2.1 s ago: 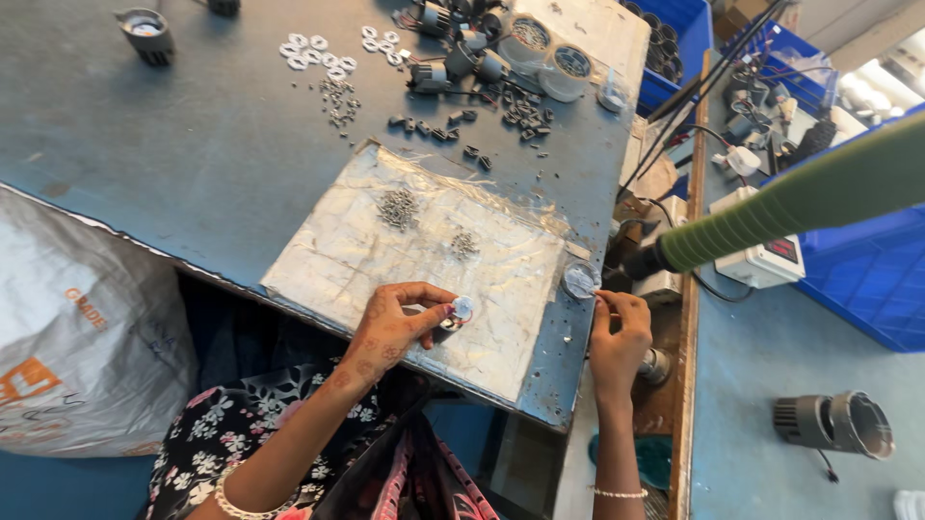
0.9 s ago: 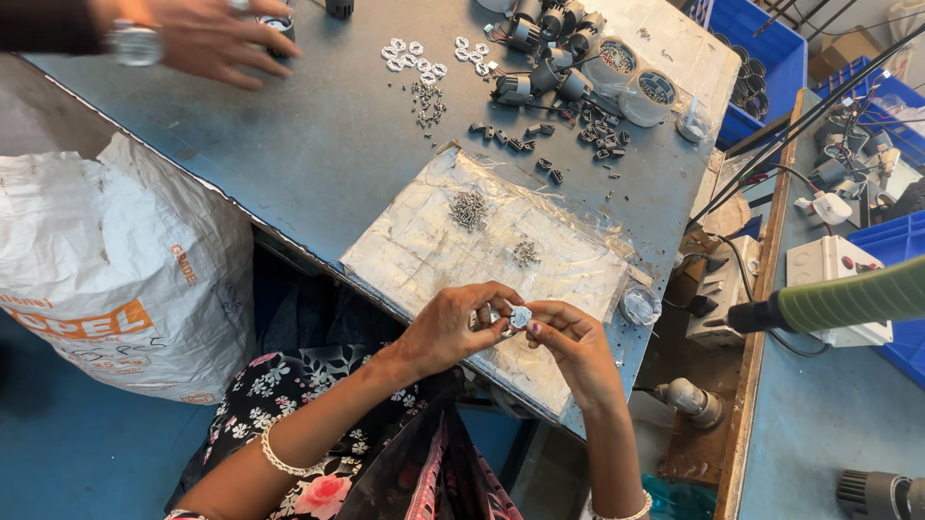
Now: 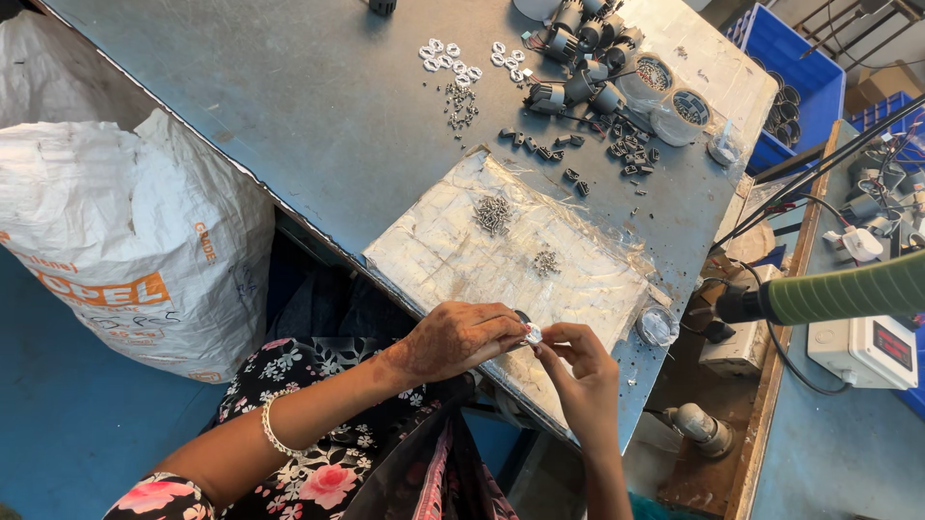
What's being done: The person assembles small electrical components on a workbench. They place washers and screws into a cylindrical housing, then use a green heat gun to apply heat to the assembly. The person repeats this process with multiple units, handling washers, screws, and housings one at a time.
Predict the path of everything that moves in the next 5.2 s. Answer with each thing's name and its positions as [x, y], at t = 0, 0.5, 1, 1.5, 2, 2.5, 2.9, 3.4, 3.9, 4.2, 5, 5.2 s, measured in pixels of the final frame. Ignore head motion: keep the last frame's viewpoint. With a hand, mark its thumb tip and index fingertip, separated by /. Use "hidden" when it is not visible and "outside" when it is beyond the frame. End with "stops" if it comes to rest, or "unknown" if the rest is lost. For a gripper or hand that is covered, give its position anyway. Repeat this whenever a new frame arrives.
left hand: [517, 347]/[521, 333] [519, 340]/[517, 329] [524, 327]/[518, 321] [525, 327]/[516, 323] [526, 329]/[515, 321] [528, 337]/[518, 328] [531, 337]/[518, 329] [523, 330]/[517, 325] stops
right hand: [538, 350]/[546, 333] [539, 347]/[542, 336] [542, 332]/[538, 329] [544, 335]/[537, 328] [542, 340]/[537, 334] [544, 344]/[539, 339] [544, 345]/[537, 338] [541, 341]/[535, 336] stops

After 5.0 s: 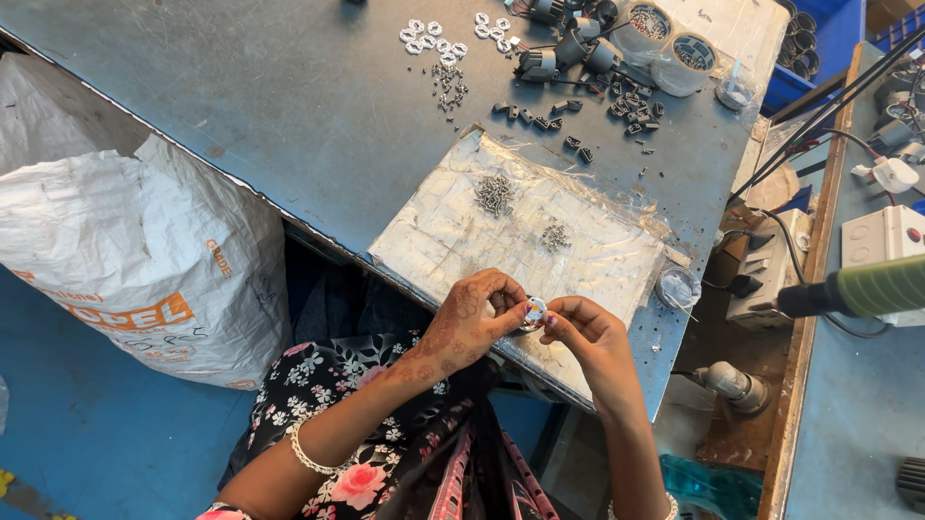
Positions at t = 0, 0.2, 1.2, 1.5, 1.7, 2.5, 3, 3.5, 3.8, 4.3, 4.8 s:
dark cylindrical housing with white LED disc: [530, 313] [530, 316] [523, 313] [518, 317] [521, 323] [527, 323] [522, 324] [562, 369] [575, 375] [581, 385] [559, 374]
left hand: [529, 311]/[519, 307] [532, 314]/[520, 310] [528, 343]/[513, 274] [520, 345]/[510, 288] [518, 347]/[515, 303] [518, 352]/[527, 317] [516, 355]/[519, 322] [544, 397]/[555, 367] [558, 400]/[568, 373] [566, 413]/[564, 383] [533, 378]/[547, 369]
right hand: [550, 319]/[543, 315] [548, 319]/[541, 315] [551, 316]/[543, 315] [540, 318]/[536, 318] [537, 324]/[536, 324] [538, 323]/[541, 324] [563, 322]/[558, 318] [545, 383]/[538, 370] [553, 407]/[548, 392] [552, 405]/[564, 375] [536, 401]/[531, 399]

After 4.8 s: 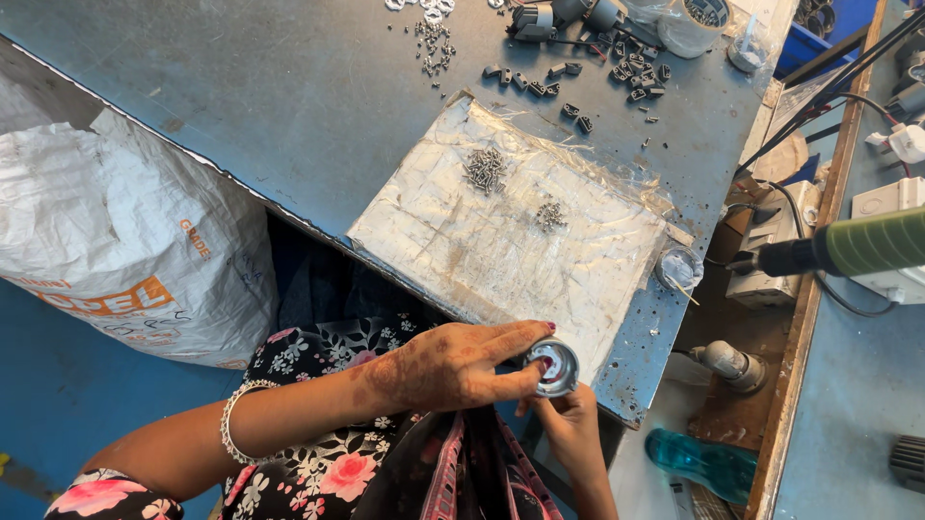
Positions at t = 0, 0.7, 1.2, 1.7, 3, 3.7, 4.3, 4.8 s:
dark cylindrical housing with white LED disc: [549, 367] [522, 331] [522, 331] [520, 337] [524, 338] [526, 332] [522, 334] [519, 332]
left hand: [520, 380]/[535, 371] [506, 361]/[519, 323] [499, 350]/[521, 321] [489, 352]/[511, 330] [493, 349]/[515, 329] [494, 356]/[510, 324] [491, 355]/[506, 326] [495, 350]/[515, 320]
right hand: [526, 389]/[522, 387] [514, 355]/[528, 304] [516, 355]/[527, 306] [518, 356]/[525, 313] [526, 355]/[526, 317] [524, 359]/[531, 326] stops

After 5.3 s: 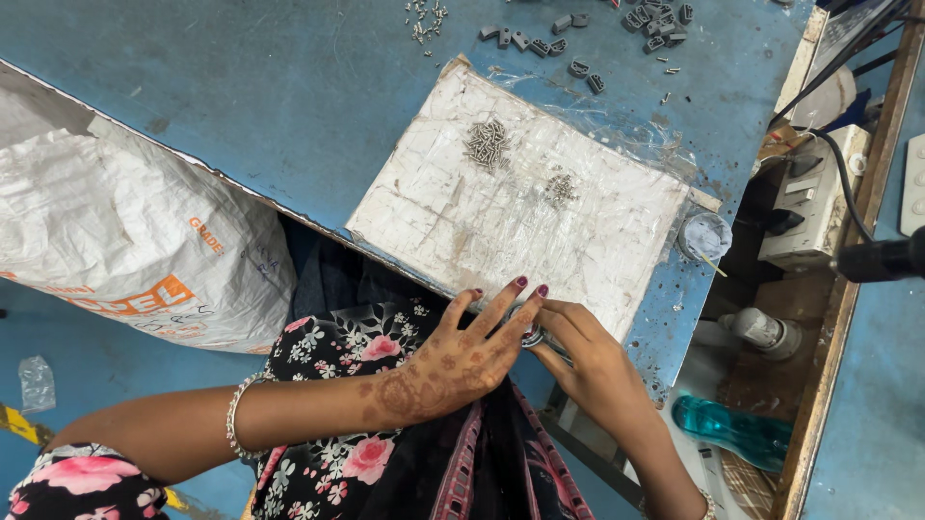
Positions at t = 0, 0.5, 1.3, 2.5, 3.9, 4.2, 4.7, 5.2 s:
dark cylindrical housing with white LED disc: [529, 328] [528, 329] [531, 322] [539, 321] [535, 308] [532, 307] stops
left hand: [501, 357]/[513, 322] [499, 357]/[521, 317] [514, 334]/[513, 322] [525, 322]/[531, 304] [525, 308]/[530, 300] [519, 303]/[528, 298] [518, 303]/[523, 298] [511, 297]/[523, 293]
right hand: [532, 352]/[534, 312] [529, 355]/[531, 320] [512, 354]/[535, 298] [533, 338]/[533, 292] [551, 213]/[547, 203] [554, 212]/[548, 201] [551, 219]/[549, 209] [570, 220]/[574, 210]

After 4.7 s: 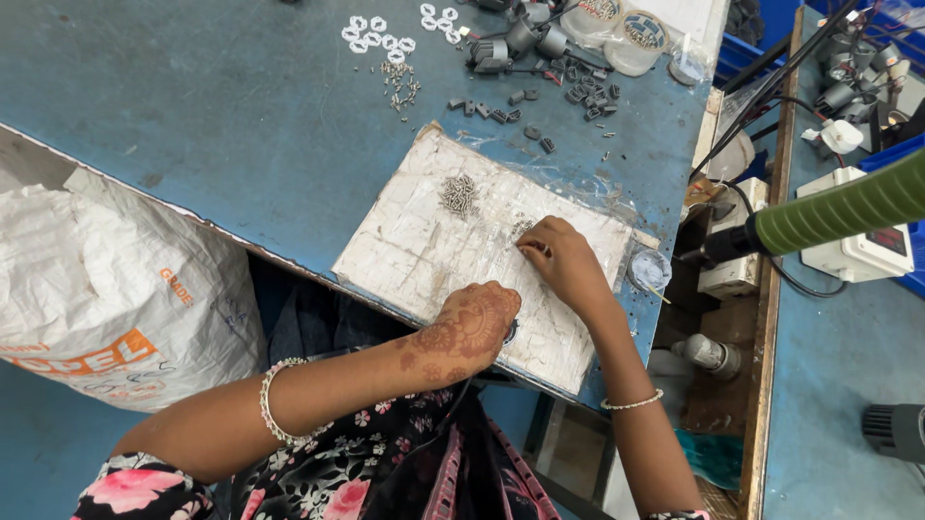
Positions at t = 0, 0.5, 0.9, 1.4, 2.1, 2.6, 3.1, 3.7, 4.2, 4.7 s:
left hand: [497, 326]/[501, 322] [490, 321]/[501, 317] [487, 317]/[496, 316] [485, 316]/[493, 313] [494, 319]/[503, 318] [490, 319]/[499, 313] [488, 326]/[500, 322] [492, 327]/[504, 321] [490, 345]/[495, 306] [476, 340]/[497, 311]
right hand: [521, 251]/[519, 242] [537, 251]/[540, 243] [650, 293]/[645, 281] [709, 286]/[709, 280] [694, 245]/[701, 237] [694, 264]/[701, 253] [744, 310]/[772, 214] [595, 295]/[602, 283] [605, 294]/[605, 279] [602, 291]/[609, 280]

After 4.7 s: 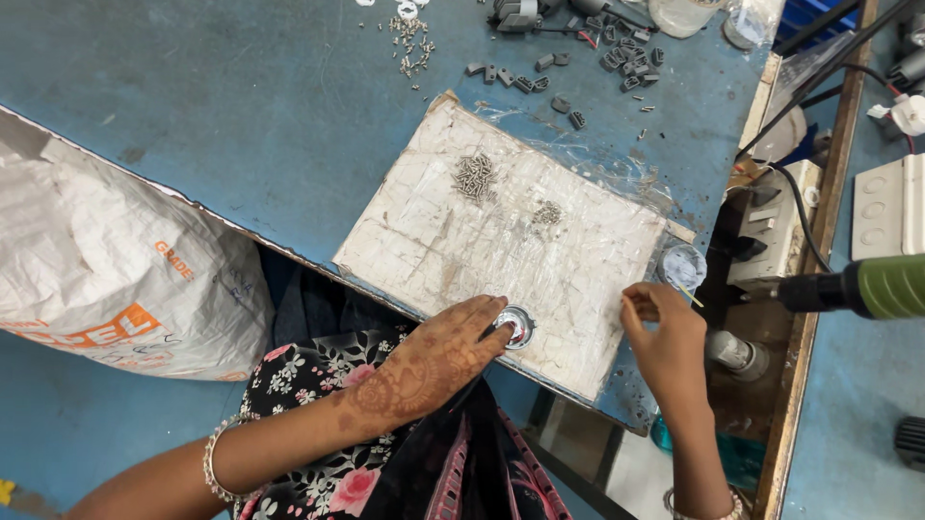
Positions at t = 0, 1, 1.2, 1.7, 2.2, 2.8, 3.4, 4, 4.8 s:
green electric screwdriver: [864, 289] [864, 289] [864, 289] [864, 289] [864, 289] [864, 289] [864, 289] [783, 374] [720, 322]
right hand: [623, 301]/[631, 289] [523, 339]/[522, 330] [527, 343]/[520, 326] [520, 348]/[523, 333] [517, 336]/[524, 331] [511, 337]/[515, 327] [740, 358]/[754, 315] [866, 431]/[780, 308] [767, 408]/[629, 317]

